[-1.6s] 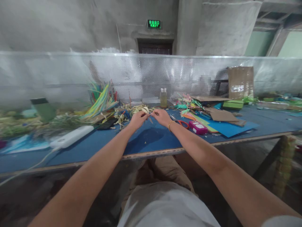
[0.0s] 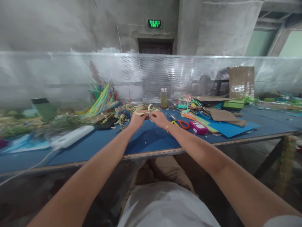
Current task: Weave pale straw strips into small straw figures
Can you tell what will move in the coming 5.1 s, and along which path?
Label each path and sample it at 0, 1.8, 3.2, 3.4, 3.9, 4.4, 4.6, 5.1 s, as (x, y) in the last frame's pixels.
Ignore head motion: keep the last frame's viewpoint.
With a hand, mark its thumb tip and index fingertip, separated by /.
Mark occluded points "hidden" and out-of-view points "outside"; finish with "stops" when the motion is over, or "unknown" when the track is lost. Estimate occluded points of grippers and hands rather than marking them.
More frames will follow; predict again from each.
right hand: (150, 116)/(152, 120) (149, 114)/(150, 120) (152, 113)/(152, 113) (151, 113)/(152, 115) (152, 113)/(153, 116) (153, 112)/(156, 115) (153, 112)/(154, 115) (151, 114)/(153, 118)

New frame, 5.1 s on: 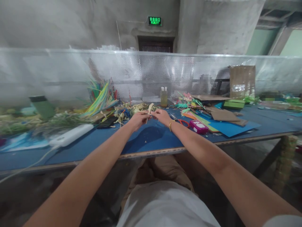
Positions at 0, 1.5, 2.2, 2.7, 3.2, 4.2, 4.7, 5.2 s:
left hand: (152, 116)/(152, 116) (152, 117)/(151, 117) (152, 120)/(151, 121) (152, 116)/(152, 116) (150, 115)/(150, 115) (150, 116)/(150, 107) (149, 118)/(150, 110) (150, 114)/(151, 112)
right hand: (151, 113)/(153, 118) (150, 112)/(150, 111) (150, 113)/(151, 116) (154, 108)/(155, 108) (150, 113)/(151, 115) (154, 109)/(158, 104) (154, 111)/(154, 112) (152, 114)/(152, 114)

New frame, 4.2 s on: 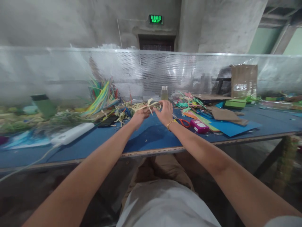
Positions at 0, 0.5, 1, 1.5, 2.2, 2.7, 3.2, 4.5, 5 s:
pale woven straw strip figure: (151, 106) (152, 108) (150, 112) (150, 112) (149, 112) (151, 112) (150, 115) (150, 113) (150, 118)
left hand: (150, 115)/(150, 106) (149, 117)/(150, 109) (151, 113)/(152, 112) (152, 114)/(149, 115) (149, 116)/(147, 117) (153, 113)/(152, 115) (152, 116)/(152, 117) (152, 116)/(151, 114) (152, 117)/(151, 117)
right hand: (155, 108)/(158, 103) (154, 110)/(154, 111) (152, 113)/(152, 113) (151, 114)/(151, 114) (151, 113)/(151, 114) (152, 110)/(151, 112) (151, 112)/(153, 115) (152, 108)/(152, 107) (149, 113)/(150, 114)

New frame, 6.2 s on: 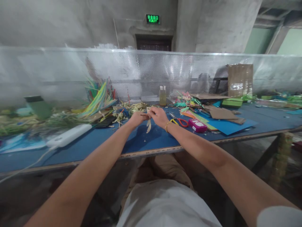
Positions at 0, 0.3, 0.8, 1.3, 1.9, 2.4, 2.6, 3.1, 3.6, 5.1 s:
pale woven straw strip figure: (149, 117) (150, 116) (149, 111) (148, 110) (148, 110) (149, 112) (149, 112) stops
left hand: (148, 119)/(150, 118) (151, 117)/(151, 117) (149, 113)/(149, 110) (148, 113)/(148, 110) (148, 113)/(145, 110) (149, 114)/(148, 112) (149, 113)/(147, 111) (149, 113)/(147, 113) (149, 111)/(147, 113) (147, 111)/(145, 110)
right hand: (149, 113)/(149, 117) (150, 110)/(149, 113) (148, 111)/(152, 114) (148, 113)/(150, 118) (149, 110)/(151, 115) (147, 113)/(151, 111) (147, 113)/(148, 111) (148, 114)/(149, 112) stops

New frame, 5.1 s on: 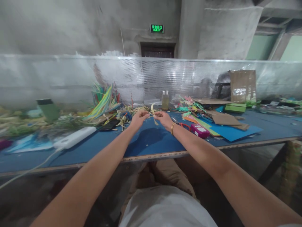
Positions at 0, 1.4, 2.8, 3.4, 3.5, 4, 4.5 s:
left hand: (150, 115)/(148, 114) (153, 118)/(153, 115) (155, 121)/(152, 125) (155, 120)/(152, 122) (155, 120)/(153, 120) (155, 119)/(152, 121) (155, 117)/(152, 124)

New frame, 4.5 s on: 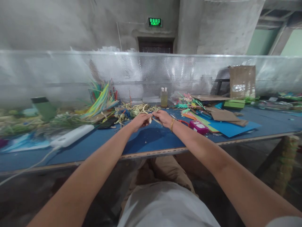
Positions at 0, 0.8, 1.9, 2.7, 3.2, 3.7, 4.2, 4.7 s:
left hand: (153, 114)/(151, 121) (154, 118)/(152, 122) (150, 116)/(148, 117) (142, 109)/(145, 109) (150, 116)/(151, 116) (151, 116)/(151, 115) (149, 115)/(150, 116) (151, 116)/(151, 118)
right hand: (151, 113)/(155, 115) (150, 114)/(155, 115) (154, 108)/(154, 114) (152, 115)/(153, 115) (151, 115)/(153, 116) stops

